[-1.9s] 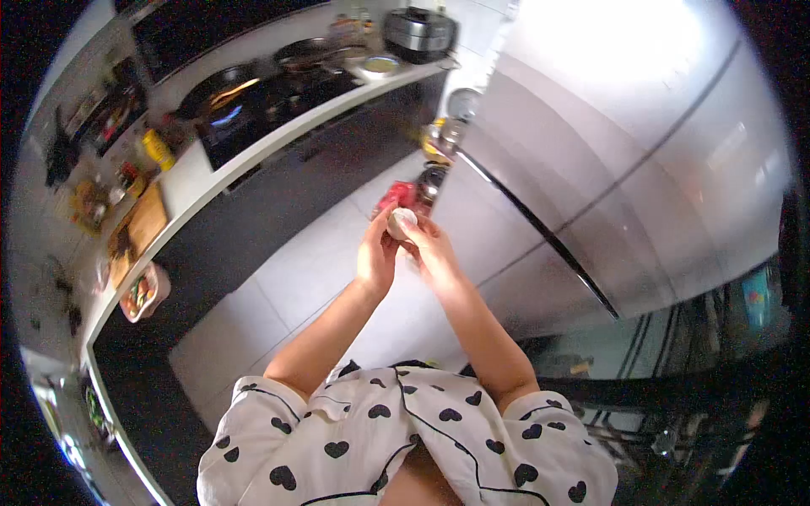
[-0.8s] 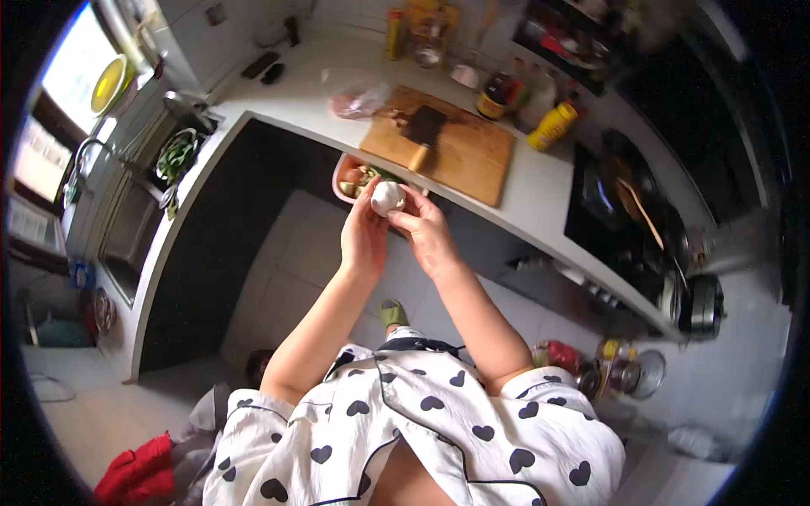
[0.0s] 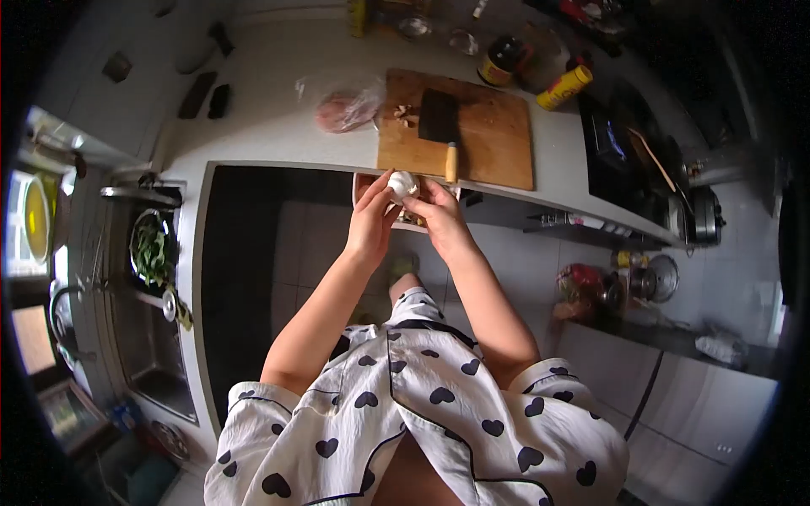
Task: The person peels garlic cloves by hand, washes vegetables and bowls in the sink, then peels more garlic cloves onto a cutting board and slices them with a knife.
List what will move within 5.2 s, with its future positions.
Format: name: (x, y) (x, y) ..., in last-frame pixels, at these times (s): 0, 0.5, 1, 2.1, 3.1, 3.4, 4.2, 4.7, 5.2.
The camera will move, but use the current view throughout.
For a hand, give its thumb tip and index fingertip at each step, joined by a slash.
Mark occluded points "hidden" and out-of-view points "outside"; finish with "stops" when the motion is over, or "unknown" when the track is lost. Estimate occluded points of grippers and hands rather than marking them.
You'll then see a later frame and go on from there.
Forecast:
white garlic bulb: (402, 186) (429, 173) (430, 177) (430, 174) (427, 178) (434, 172) (431, 168) (426, 169) (419, 170)
left hand: (387, 191)/(392, 173) (417, 173)/(413, 164) (426, 173)/(422, 169) (397, 178)/(392, 184) (407, 126)/(409, 115) (404, 176)/(406, 164) (421, 166)/(419, 158) (422, 170)/(414, 163) (418, 169)/(411, 166)
right hand: (406, 198)/(407, 175) (421, 180)/(426, 168) (421, 188)/(430, 168) (421, 182)/(425, 163) (418, 188)/(425, 169) (423, 180)/(432, 163) (421, 180)/(428, 163) (427, 162)/(421, 167) (425, 156)/(422, 166)

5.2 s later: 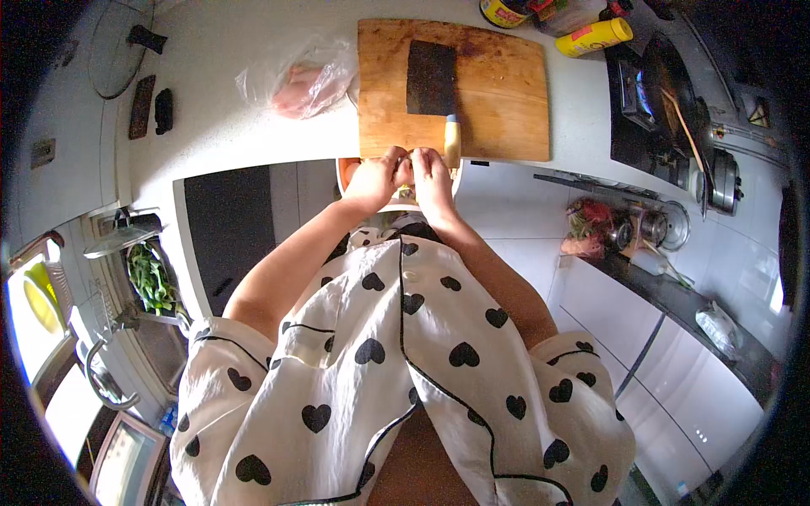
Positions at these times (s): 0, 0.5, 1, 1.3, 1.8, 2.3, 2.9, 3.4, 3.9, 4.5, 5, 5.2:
white garlic bulb: (410, 164) (413, 166) (417, 164) (419, 163) (423, 165) (429, 171) (374, 90) stops
garlic clove: hidden hidden hidden hidden hidden (401, 176) (381, 169) (384, 160) (404, 167) hidden hidden hidden
garlic clove: hidden hidden hidden hidden hidden (408, 181) (387, 175) (391, 160) (409, 168) hidden hidden hidden
left hand: (409, 165)/(400, 155) (412, 166)/(401, 169) (396, 161)/(395, 162) (389, 154)/(398, 161) (407, 172)/(403, 163) (399, 174)/(402, 170) (381, 171)/(385, 166) (392, 167)/(389, 156) (401, 169)/(399, 163) (397, 163)/(397, 166) stops
right hand: (416, 150)/(413, 156) (419, 149)/(417, 159) (425, 147)/(413, 161) (431, 143)/(416, 155) (430, 148)/(419, 157) (442, 151)/(423, 160) (371, 101)/(377, 78) (401, 149)/(405, 138) (409, 177)/(410, 160) (400, 175)/(406, 169) (407, 180)/(409, 161) (408, 180)/(410, 161)

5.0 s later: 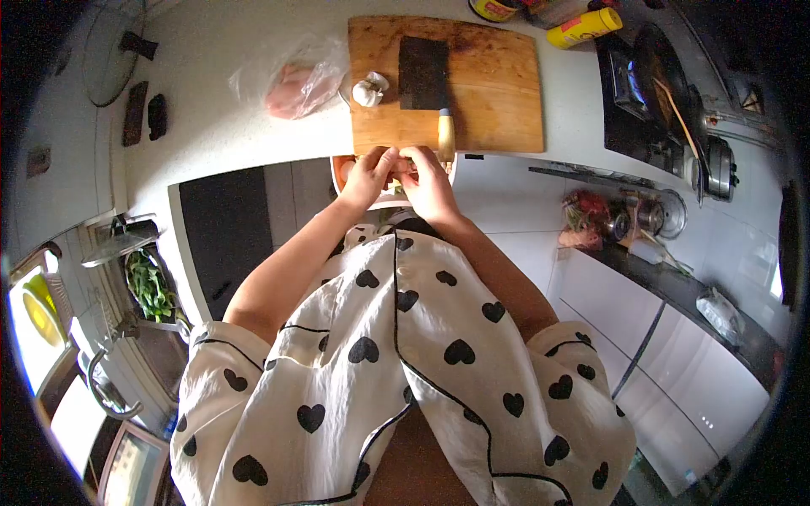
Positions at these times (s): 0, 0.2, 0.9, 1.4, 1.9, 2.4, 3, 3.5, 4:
garlic clove: hidden hidden (393, 156) (388, 155) (381, 152) (380, 150) (366, 114) (362, 123) (362, 123)
left hand: (394, 150)/(400, 159) (396, 154)/(397, 158) (390, 154)/(399, 159) (381, 152)/(390, 156) (380, 154)/(385, 153) (377, 145)/(389, 152) (364, 129)/(361, 123) (390, 148)/(400, 118) (380, 164)/(390, 151)
right hand: (402, 175)/(404, 156) (404, 175)/(405, 155) (393, 159)/(395, 157) (389, 157)/(390, 151) (383, 148)/(387, 147) (396, 134)/(392, 146) (406, 153)/(402, 152) (408, 174)/(408, 173) (407, 173)/(413, 155)

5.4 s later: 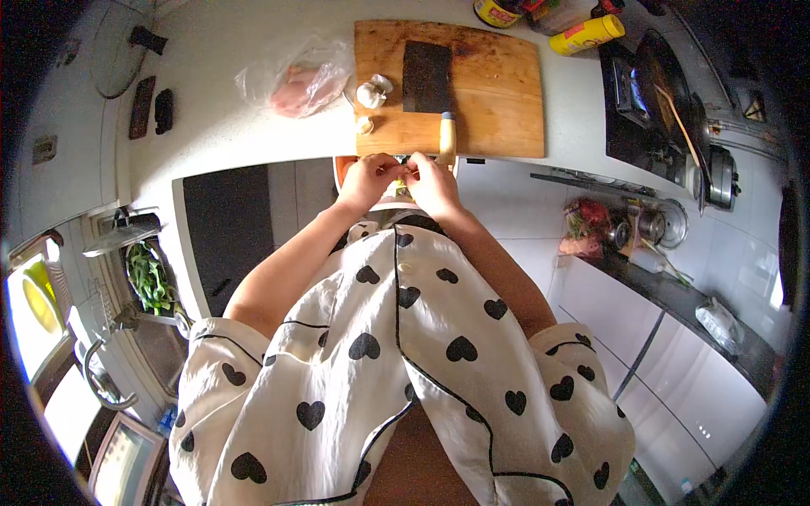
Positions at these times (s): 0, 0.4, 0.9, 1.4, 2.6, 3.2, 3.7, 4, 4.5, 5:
left hand: (399, 169)/(395, 168) (396, 173)/(391, 171) (382, 173)/(376, 171) (398, 169)/(396, 165) (385, 171)/(383, 170) (394, 165)/(390, 162) (397, 168)/(396, 162) (396, 165)/(390, 162) (384, 163)/(379, 164) (398, 167)/(395, 169)
right hand: (405, 174)/(412, 169) (407, 174)/(410, 168) (405, 165)/(412, 164) (406, 169)/(413, 166) (414, 160)/(412, 159) (408, 161)/(402, 159) (405, 170)/(409, 152) (404, 170)/(404, 154) (401, 168)/(404, 158) (402, 172)/(407, 163)

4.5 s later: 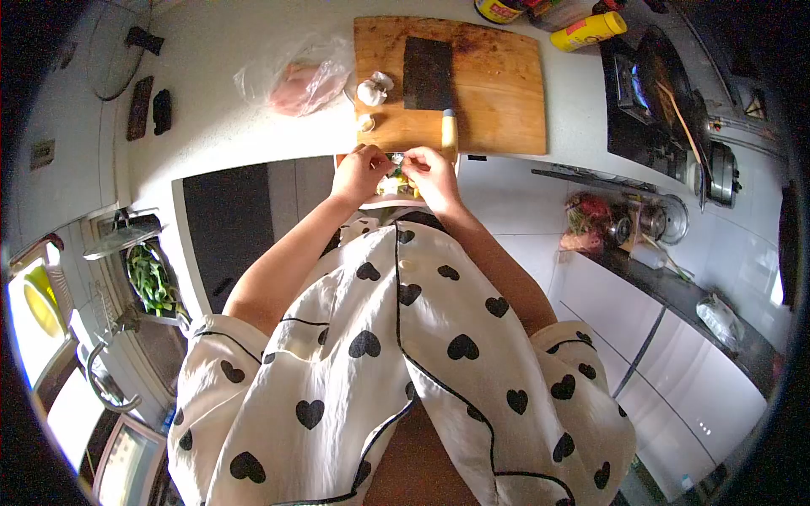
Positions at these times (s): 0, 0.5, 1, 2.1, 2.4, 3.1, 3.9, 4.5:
left hand: (386, 161)/(381, 162) (400, 166)/(396, 167) (400, 173)/(392, 171) (399, 164)/(394, 161) (402, 165)/(397, 163) (383, 162)/(379, 162) (395, 161)/(392, 159) (395, 162)/(391, 159)

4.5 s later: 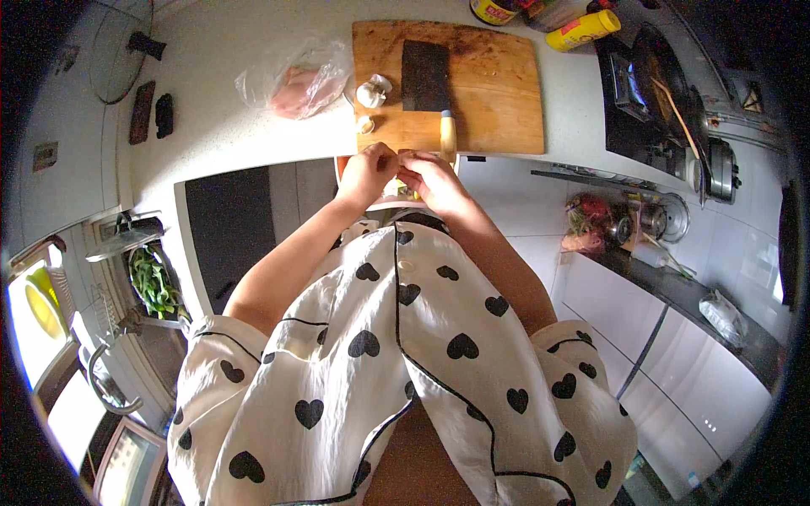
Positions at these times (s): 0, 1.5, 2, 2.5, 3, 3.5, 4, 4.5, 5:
garlic clove: (400, 158) (399, 159) (404, 154) (406, 152) (406, 151) (406, 148) (413, 150) (412, 151) (397, 131)
left hand: (394, 162)/(390, 160) (399, 165)/(392, 158) (400, 158)/(394, 155) (398, 157)/(396, 152) (401, 153)/(401, 151) (391, 150)/(388, 144) (390, 151)/(386, 152) (386, 152)/(383, 152) (382, 147)/(388, 140)
right hand: (408, 155)/(399, 154) (408, 155)/(402, 159) (406, 159)/(404, 149) (410, 159)/(409, 146) (411, 157)/(408, 145) (415, 150)/(411, 140) (414, 153)/(411, 141) (409, 152)/(412, 142) (408, 134)/(408, 123)

